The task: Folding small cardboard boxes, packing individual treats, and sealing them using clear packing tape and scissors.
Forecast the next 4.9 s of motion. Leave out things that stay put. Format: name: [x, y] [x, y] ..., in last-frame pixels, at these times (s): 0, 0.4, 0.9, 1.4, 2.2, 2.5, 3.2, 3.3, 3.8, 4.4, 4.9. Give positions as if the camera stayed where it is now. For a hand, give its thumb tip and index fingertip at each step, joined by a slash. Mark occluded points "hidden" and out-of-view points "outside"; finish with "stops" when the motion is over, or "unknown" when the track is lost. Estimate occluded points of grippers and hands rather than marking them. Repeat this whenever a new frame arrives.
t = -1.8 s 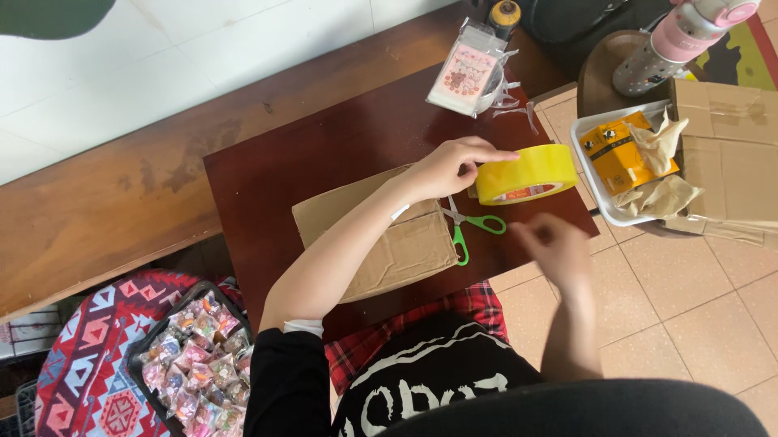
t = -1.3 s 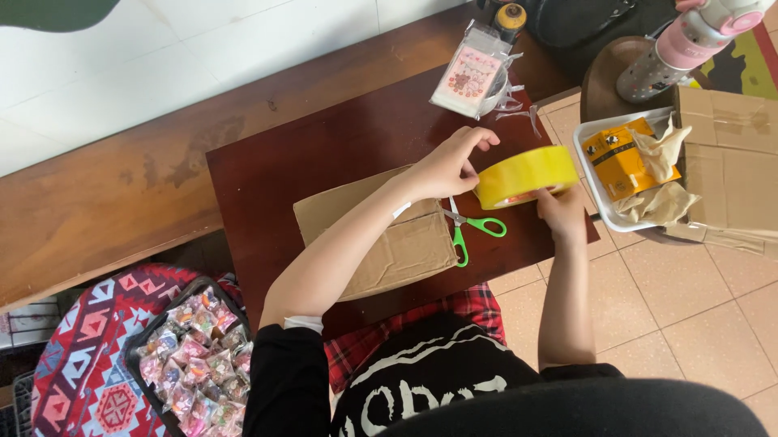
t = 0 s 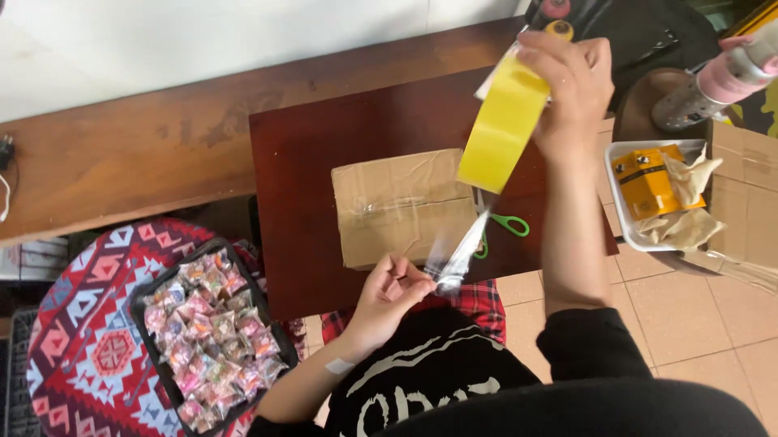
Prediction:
brown cardboard box: [405, 209] [405, 209] [405, 209] [405, 209] [405, 209] [405, 209] [380, 190] [380, 193] [388, 193] stops
yellowish packing tape roll: [504, 121] [482, 85] [463, 82] [390, 93] [396, 95] [388, 92] [389, 89] [391, 92] [399, 99] [411, 110] [412, 109]
left hand: [422, 286]/[403, 280] [425, 272]/[403, 265] [401, 283]/[381, 281] [404, 286]/[384, 295] [397, 268]/[374, 289] [397, 265]/[373, 285] [380, 253]/[358, 275] [381, 254]/[366, 267] [376, 244]/[387, 217] [384, 267]/[395, 232] [384, 260]/[388, 237]
right hand: [503, 85]/[516, 63] [485, 48]/[489, 34] [475, 26]/[492, 9] [383, 46]/[390, 31] [389, 47]/[399, 34] [381, 58]/[384, 37] [387, 56]/[388, 32] [382, 68]/[388, 36] [393, 112]/[402, 77] [411, 111]/[428, 74] [413, 115]/[432, 72]

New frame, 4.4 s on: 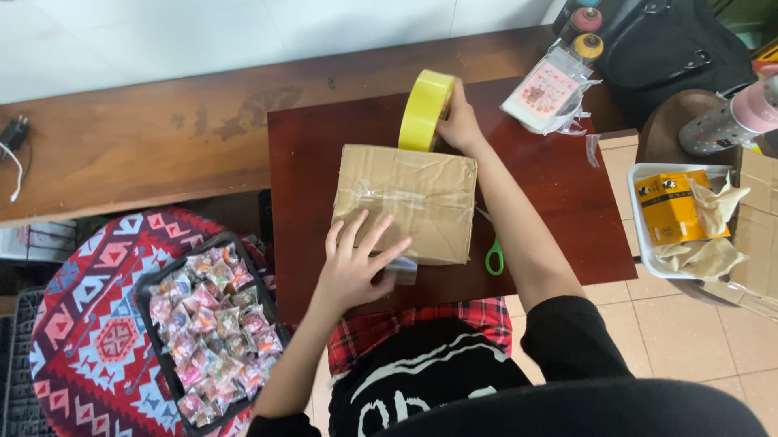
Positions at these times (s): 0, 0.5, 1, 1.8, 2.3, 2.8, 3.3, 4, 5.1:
brown cardboard box: [405, 204] [403, 204] [400, 202] [401, 207] [398, 205] [424, 163] [415, 225] [413, 228] [414, 241]
yellowish packing tape roll: [427, 112] [427, 111] [425, 106] [424, 82] [411, 58] [456, 52] [461, 117] [451, 133] [467, 136]
left hand: [393, 273]/[408, 239] [394, 266]/[400, 243] [332, 251]/[324, 187] [426, 122]/[429, 109] [417, 103]/[416, 79] [443, 147]/[446, 99] [434, 196]/[460, 133] [434, 209]/[447, 151] [396, 285]/[362, 228]
right hand: [426, 113]/[446, 76] [428, 117]/[451, 75] [471, 178]/[484, 139] [454, 177]/[460, 159] [442, 153]/[432, 155] [469, 199]/[469, 145] [470, 263]/[454, 225] [439, 144]/[421, 133] [463, 126]/[489, 84]

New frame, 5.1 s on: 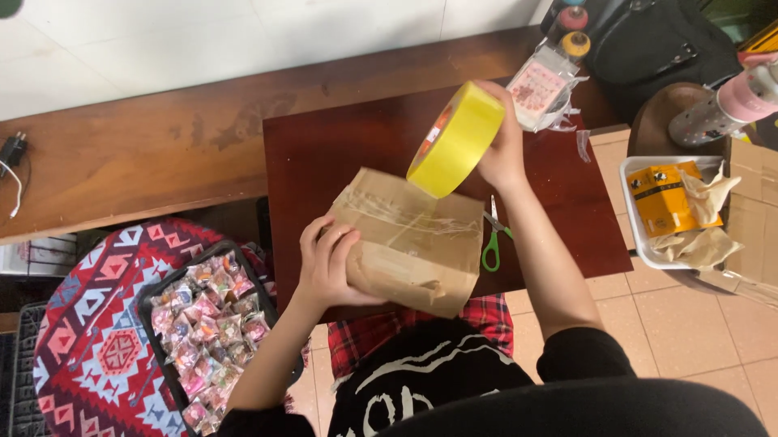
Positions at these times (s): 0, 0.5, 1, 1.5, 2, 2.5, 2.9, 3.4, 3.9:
brown cardboard box: [407, 243] [411, 214] [410, 214] [408, 213] [405, 226] [370, 217] [396, 228] [393, 214] [391, 233]
yellowish packing tape roll: [456, 140] [434, 138] [398, 118] [405, 121] [427, 113] [419, 211] [392, 154] [384, 134] [397, 157]
left hand: [391, 288]/[356, 232] [386, 272]/[374, 256] [389, 282]/[376, 268] [394, 201]/[365, 200] [397, 206]/[358, 186] [405, 277]/[355, 228] [397, 262]/[353, 256] [386, 256]/[351, 253] [349, 201]/[333, 207]
right hand: [453, 130]/[475, 88] [428, 126]/[447, 80] [409, 93]/[396, 74] [397, 134]/[399, 92] [417, 90]/[438, 54] [410, 173]/[436, 150] [385, 115]/[395, 89] [379, 113]/[379, 91] [393, 149]/[401, 118]

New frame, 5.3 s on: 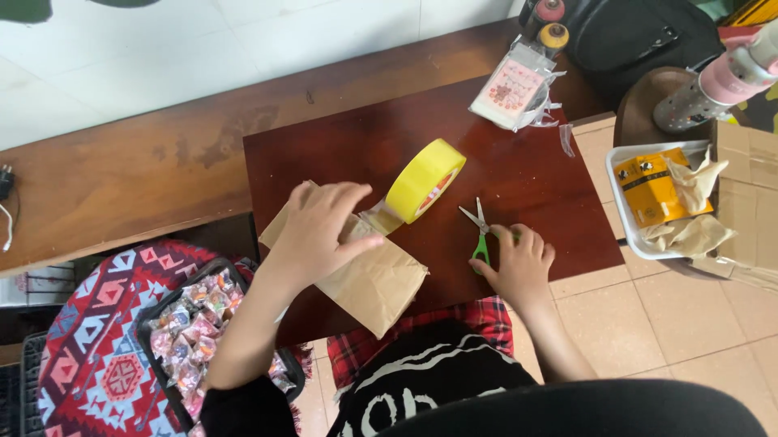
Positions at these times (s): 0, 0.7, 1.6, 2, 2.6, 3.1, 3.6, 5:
brown cardboard box: [353, 267] [364, 251] [364, 251] [364, 251] [364, 251] [364, 251] [364, 251] [357, 232]
yellowish packing tape roll: [425, 181] [424, 173] [430, 168] [431, 170] [426, 171] [430, 167] [429, 161] [426, 140]
green-handled scissors: [483, 233] [496, 224] [434, 225] [425, 230] [459, 238] [439, 228] stops
left hand: [379, 235]/[362, 182] [378, 183]/[414, 163] [387, 185]/[423, 159] [386, 186]/[427, 158] [381, 186]/[422, 150] [386, 180]/[419, 151] [387, 181]/[417, 152] [343, 274]/[335, 239]
right hand: [478, 252]/[498, 219] [503, 242]/[505, 224] [455, 232]/[429, 244] [427, 247]/[425, 244] [463, 263]/[462, 244] [448, 197]/[456, 188] [415, 192]/[419, 182] [423, 185]/[398, 150]

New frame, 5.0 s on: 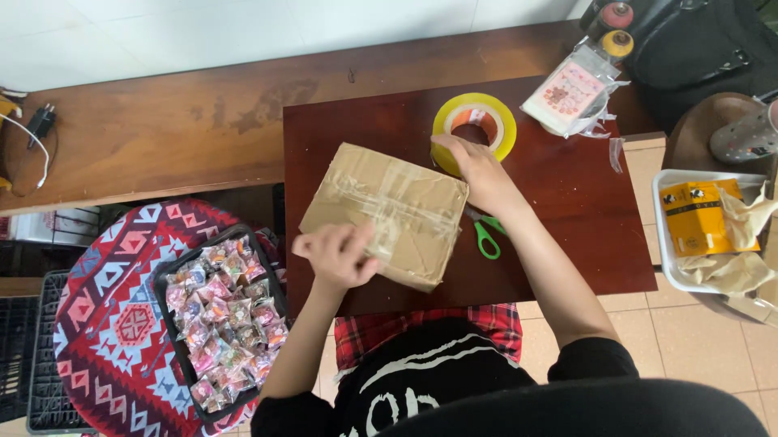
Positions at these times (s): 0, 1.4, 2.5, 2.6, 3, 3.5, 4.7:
brown cardboard box: [384, 216] [389, 221] [385, 223] [384, 223] [383, 223] [383, 221] [311, 97]
left hand: [367, 257]/[361, 220] [287, 242]/[297, 218] [317, 268]/[311, 213] [316, 268]/[312, 213] [344, 279]/[309, 213] [351, 272]/[310, 214] [298, 145]/[273, 129]
right hand: [456, 176]/[436, 136] [492, 206]/[487, 174] [439, 173]/[453, 177] [443, 171]/[455, 177] [482, 146]/[491, 141] [465, 182]/[459, 170] [359, 150]/[385, 81]

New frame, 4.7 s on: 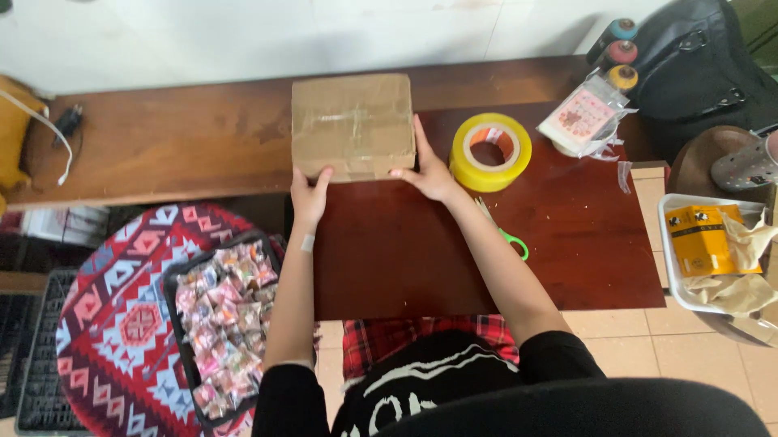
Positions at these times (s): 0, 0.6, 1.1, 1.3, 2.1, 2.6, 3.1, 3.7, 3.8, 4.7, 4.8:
dark wrapped treat: hidden hidden hidden hidden [245, 323] [342, 229] [348, 218] [359, 200] [363, 200] [377, 189] [367, 192]
greenish wrapped treat: hidden hidden hidden hidden hidden [213, 339] [197, 329] [353, 242] [350, 236] [318, 212] [311, 213]
pink wrapped treat: hidden hidden hidden hidden hidden hidden hidden [352, 233] [349, 224] [332, 199] [332, 199]
left hand: [331, 169]/[309, 153] [295, 321]/[271, 298] [266, 343]/[244, 331] [252, 335]/[220, 337] [239, 328]/[205, 340] [225, 338]/[214, 342] [203, 337]/[196, 341] [343, 249]/[346, 231] [342, 243]/[345, 222] [307, 222]/[296, 207] [314, 240]/[298, 218]
right hand: [391, 177]/[420, 116] [381, 229]/[404, 176] [268, 327]/[267, 324] [266, 312]/[254, 298] [254, 327]/[246, 316] [346, 227]/[351, 213] [363, 207]/[369, 194] [374, 213]/[361, 203] [366, 220]/[358, 211] [371, 227]/[354, 202] [377, 235]/[360, 211]

